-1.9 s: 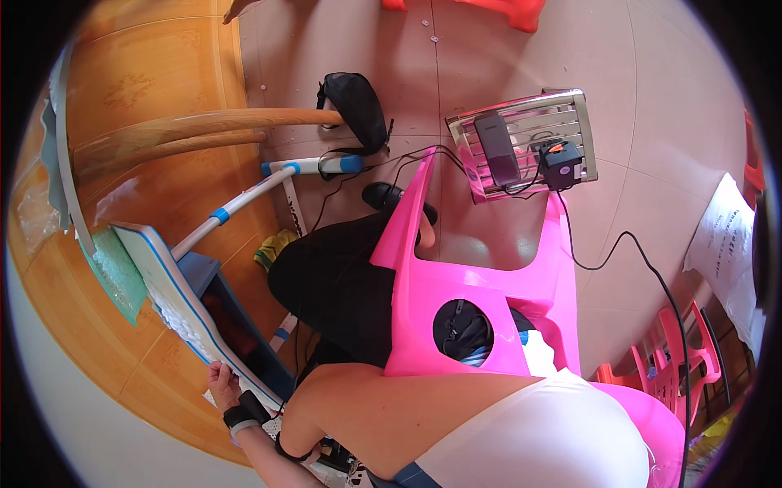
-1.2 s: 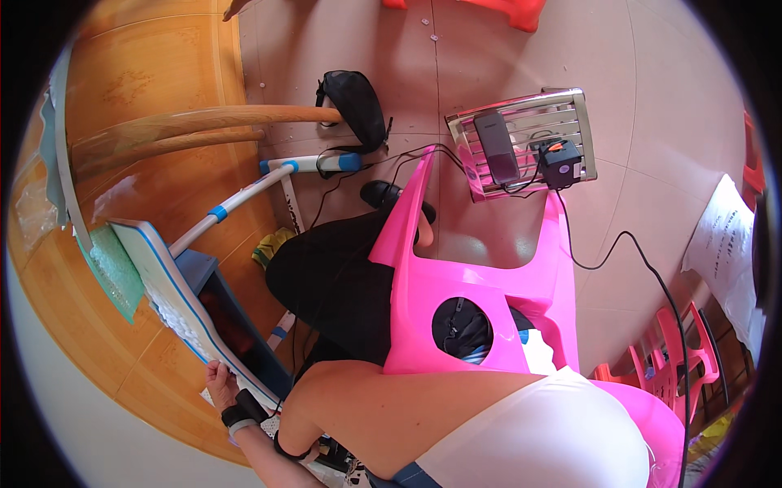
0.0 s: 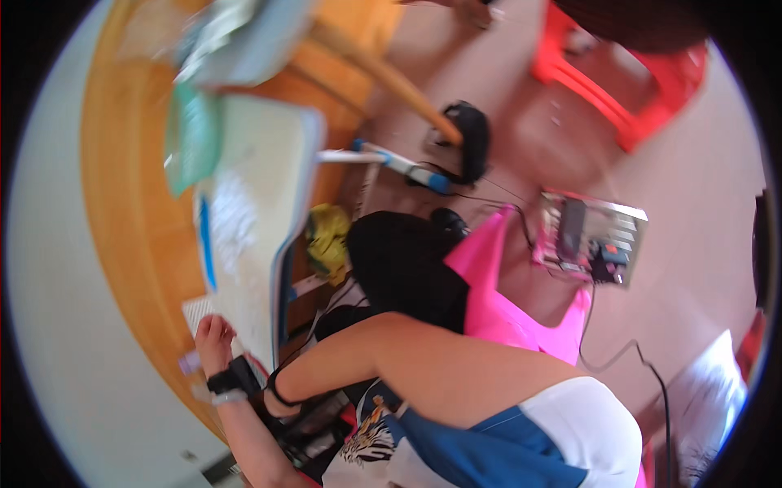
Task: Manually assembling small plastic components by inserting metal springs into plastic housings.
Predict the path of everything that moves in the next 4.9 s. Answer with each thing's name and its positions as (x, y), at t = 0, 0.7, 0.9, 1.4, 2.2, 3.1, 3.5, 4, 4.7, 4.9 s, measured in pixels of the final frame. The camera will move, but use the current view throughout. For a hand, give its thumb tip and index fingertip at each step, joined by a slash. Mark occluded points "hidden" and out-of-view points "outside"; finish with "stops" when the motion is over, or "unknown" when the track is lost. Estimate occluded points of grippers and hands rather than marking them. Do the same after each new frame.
left hand: (215, 318)/(218, 318) (231, 380)/(231, 382) (210, 366)/(211, 366) (225, 341)/(228, 337) (197, 363)/(198, 362) (242, 365)/(241, 362) (244, 366)/(243, 364) (242, 371)/(240, 370) (236, 411)/(217, 409) (241, 410)/(223, 413)
right hand: (307, 399)/(299, 397) (324, 434)/(323, 431) (312, 415)/(310, 413) (317, 390)/(315, 387) (329, 332)/(329, 331) (315, 329)/(309, 330) (312, 336)/(306, 335) (292, 355)/(290, 354) (233, 404)/(227, 404) (236, 405)/(231, 405)

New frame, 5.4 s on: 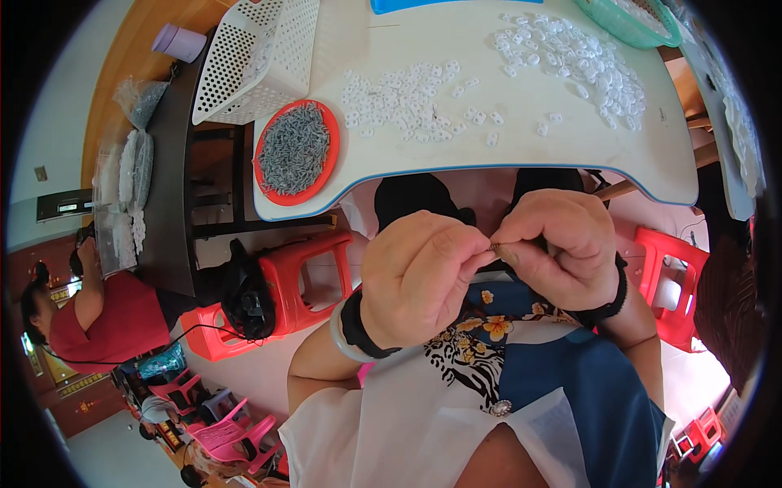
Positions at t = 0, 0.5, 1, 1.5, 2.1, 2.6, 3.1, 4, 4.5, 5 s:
small metal spring: (492, 246) (491, 235) (483, 217) (490, 228) (501, 244) (499, 242) (501, 220) (504, 187) (517, 197) (555, 182)
small white plastic plunger: hidden hidden hidden (511, 241) (515, 238) (512, 238) (509, 239) (517, 187) (529, 194) (566, 181)
left hand: (484, 253)/(479, 243) (469, 249)/(473, 242) (471, 223)/(479, 213) (479, 235)/(487, 231) (482, 241)/(486, 235) (484, 240)/(482, 234) (490, 243)/(482, 241) (458, 160)/(476, 166) (531, 121)/(527, 107) (577, 109)/(578, 93)
right hand: (507, 246)/(507, 246) (514, 233)/(515, 233) (503, 218)/(502, 218) (516, 257)/(516, 217) (520, 260)/(524, 227) (516, 252)/(522, 229) (517, 247)/(522, 232) (517, 196)/(524, 178) (527, 204)/(536, 185) (564, 192)/(573, 177)

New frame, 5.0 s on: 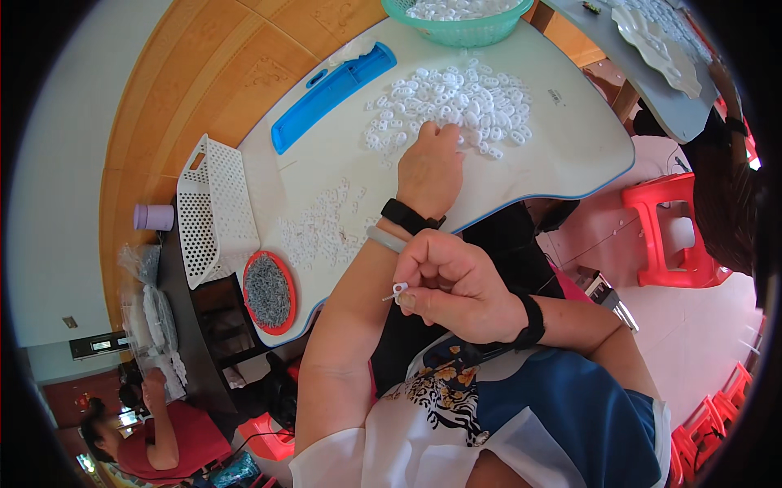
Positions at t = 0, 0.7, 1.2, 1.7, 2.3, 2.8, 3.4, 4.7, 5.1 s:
small metal spring: (387, 298) (449, 234) (422, 296) (416, 306) hidden hidden hidden hidden hidden
small white plastic plunger: (400, 290) (462, 228) (434, 289) (428, 300) (418, 301) (408, 320) hidden hidden hidden
white oval plastic housing: hidden (402, 228) (396, 308) (401, 305) (403, 304) (397, 324) (403, 338) (407, 350) (395, 330)
left hand: (458, 160)/(454, 143) (405, 242)/(402, 206) (387, 314)/(403, 293) (391, 315)/(393, 277) (405, 316)/(392, 277) (394, 332)/(378, 289) (390, 332)/(393, 326) (399, 352)/(406, 340) (366, 334)/(394, 317)
right hand: (403, 299)/(404, 284) (465, 239)/(468, 215) (444, 298)/(441, 274) (440, 311)/(433, 288) (431, 312)/(423, 292) (417, 327)/(390, 314) (408, 352)/(379, 324) (404, 373)/(401, 350) (402, 358)/(377, 327)

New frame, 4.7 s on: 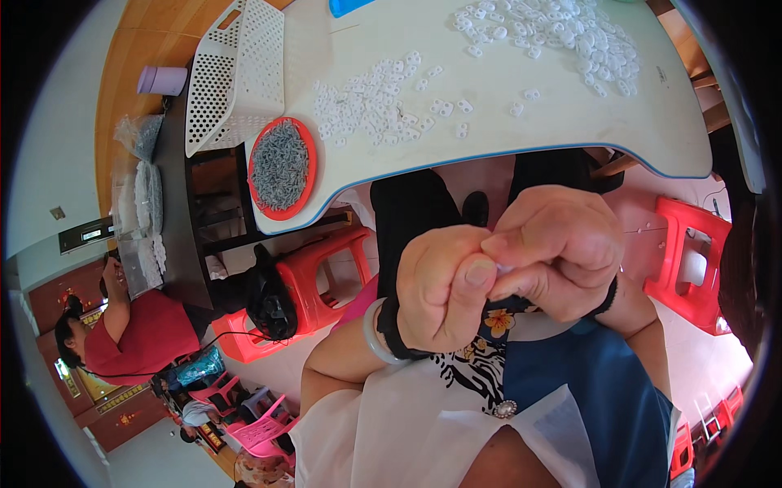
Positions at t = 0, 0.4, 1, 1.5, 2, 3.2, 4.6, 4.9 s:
white oval plastic housing: (502, 266) (491, 233) (269, 113) (525, 271) (528, 282) (523, 283) (519, 268) (521, 266)
left hand: (490, 266)/(495, 252) (451, 227)/(479, 217) (232, 113)/(265, 142) (503, 294)/(512, 249) (491, 268)/(519, 271) (494, 246)/(543, 265) (485, 239)/(503, 271) (488, 229)/(517, 260)
right hand: (488, 299)/(501, 264) (486, 276)/(479, 221) (478, 214)/(473, 194) (526, 304)/(528, 273) (515, 317)/(532, 305) (528, 348)/(532, 254) (504, 329)/(518, 252) (504, 332)/(522, 251)

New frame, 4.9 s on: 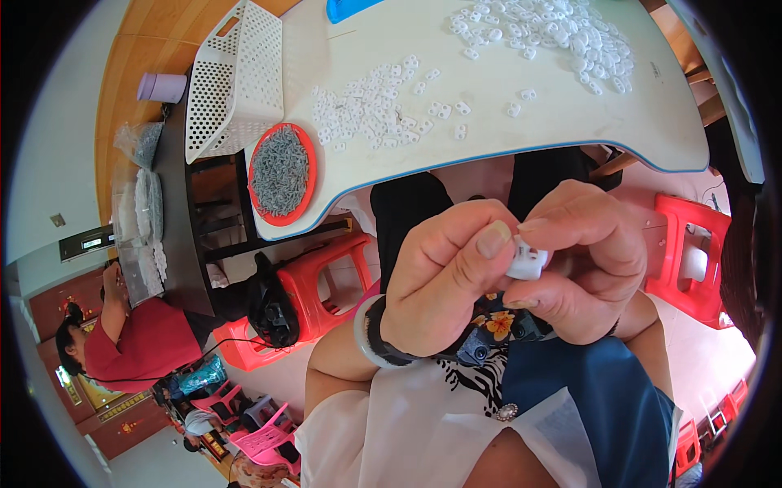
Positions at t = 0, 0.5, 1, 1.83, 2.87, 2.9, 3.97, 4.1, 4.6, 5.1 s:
white oval plastic housing: (527, 260) (528, 246) (524, 234) hidden hidden hidden hidden hidden hidden hidden
left hand: (493, 223)/(521, 255) (494, 220)/(520, 246) (501, 224)/(498, 260) (299, 133)/(319, 154) (390, 139)/(448, 144) (389, 140)/(449, 143) (450, 179)/(463, 181) (442, 172)/(458, 183) (420, 176)/(433, 193) (440, 169)/(454, 186)
right hand: (511, 327)/(527, 245) (511, 307)/(524, 235) (509, 289)/(512, 219) (490, 239)/(488, 186) (493, 184)/(481, 161) (491, 186)/(478, 164) (477, 190)/(470, 170) (474, 186)/(472, 163) (516, 122)/(520, 113) (523, 122)/(528, 113)

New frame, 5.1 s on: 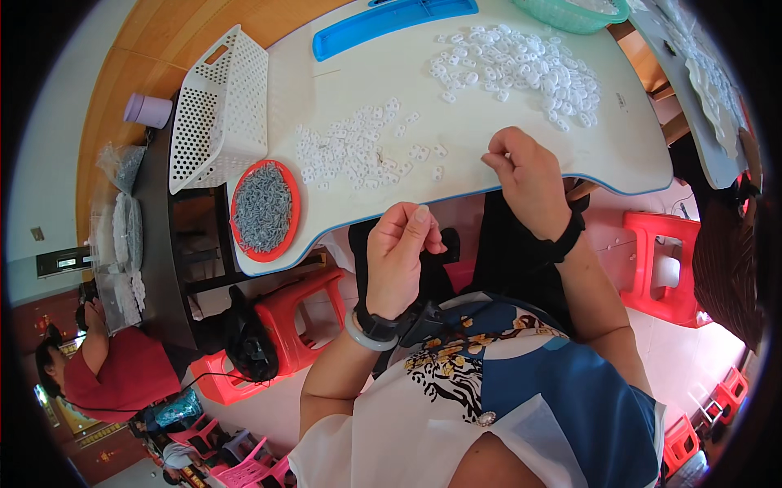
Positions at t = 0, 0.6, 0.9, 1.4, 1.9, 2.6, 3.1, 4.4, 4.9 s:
small metal spring: hidden (480, 242) (477, 250) hidden hidden (461, 238) (482, 272) (519, 253) (533, 223)
small white plastic plunger: hidden (492, 243) (487, 247) (482, 248) (480, 245) (475, 235) (494, 271) (524, 250) (543, 224)
left hand: (420, 211)/(432, 226) (455, 229)/(467, 234) (456, 239)/(467, 241) (453, 247)/(463, 246) (458, 241)/(463, 242) (429, 245)/(460, 235) (532, 142)/(531, 141) (520, 117)/(522, 110) (488, 104)/(491, 88)
right hand: (495, 162)/(499, 154) (499, 256)/(492, 225) (497, 261)/(492, 239) (495, 259)/(490, 240) (490, 258)/(487, 237) (483, 249)/(480, 234) (503, 277)/(508, 262) (534, 260)/(544, 253) (549, 230)/(557, 215)

